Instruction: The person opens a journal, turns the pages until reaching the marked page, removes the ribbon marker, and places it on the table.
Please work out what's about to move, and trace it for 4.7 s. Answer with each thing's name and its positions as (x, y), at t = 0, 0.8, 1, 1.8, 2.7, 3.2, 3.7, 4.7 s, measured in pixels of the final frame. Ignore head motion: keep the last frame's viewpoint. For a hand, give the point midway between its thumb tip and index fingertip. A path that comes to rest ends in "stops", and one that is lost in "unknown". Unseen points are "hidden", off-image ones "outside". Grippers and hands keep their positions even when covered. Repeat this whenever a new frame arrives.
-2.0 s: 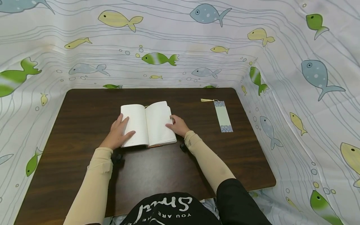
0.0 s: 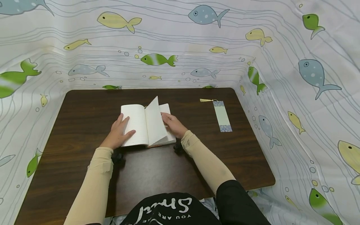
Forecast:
right hand: (156, 115) (140, 137) (152, 133) (163, 131) (161, 127) (162, 125) (161, 122) (140, 128)

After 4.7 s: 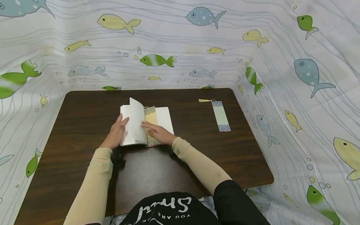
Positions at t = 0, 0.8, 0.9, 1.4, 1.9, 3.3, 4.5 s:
yellow bookmark with tassel: (152, 125) (152, 126) (152, 126) (152, 125) (164, 122) (205, 119) (206, 119)
right hand: (139, 127) (145, 128) (149, 126) (149, 127) (164, 124) (204, 126) (162, 133)

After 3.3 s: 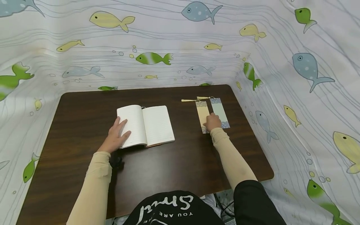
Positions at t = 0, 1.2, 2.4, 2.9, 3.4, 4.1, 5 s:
right hand: (203, 124) (160, 133) (160, 131) (158, 129) (156, 124) (149, 119) (149, 137)

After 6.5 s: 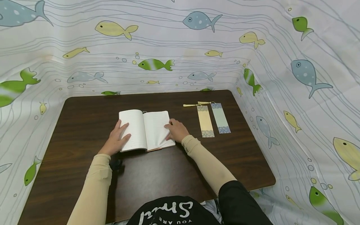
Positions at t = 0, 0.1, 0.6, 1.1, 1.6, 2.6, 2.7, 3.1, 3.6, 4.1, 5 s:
left hand: (125, 130) (125, 130) (125, 130) (124, 130) (125, 130) (118, 124) (121, 126) (121, 128) (120, 129) unknown
right hand: (161, 133) (161, 133) (162, 134) (161, 131) (161, 122) (140, 142) (141, 142) (157, 137) (164, 134) (164, 133) (158, 128)

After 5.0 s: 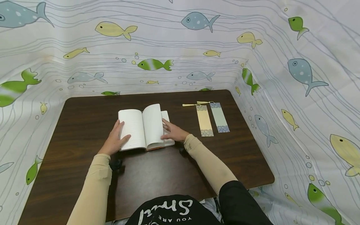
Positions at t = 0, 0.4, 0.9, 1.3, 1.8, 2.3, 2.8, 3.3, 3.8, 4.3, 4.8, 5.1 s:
green bookmark with dark blue panel: hidden hidden (151, 128) (152, 128) (164, 126) (183, 124) (190, 123) stops
left hand: (122, 129) (123, 128) (117, 123) (122, 126) stops
right hand: (158, 128) (148, 128) (139, 141) (146, 141) (158, 137) (176, 133) (183, 131) (176, 128) (165, 134) (164, 134) (161, 133) (160, 132)

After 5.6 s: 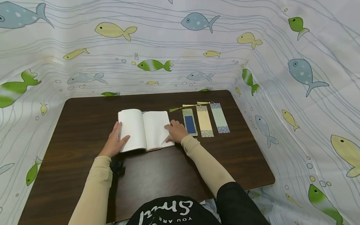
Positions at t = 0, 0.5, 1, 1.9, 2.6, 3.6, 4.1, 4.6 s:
right hand: (161, 134) (153, 131) (140, 144) (160, 136) (163, 135) (153, 127) (140, 138) (140, 145)

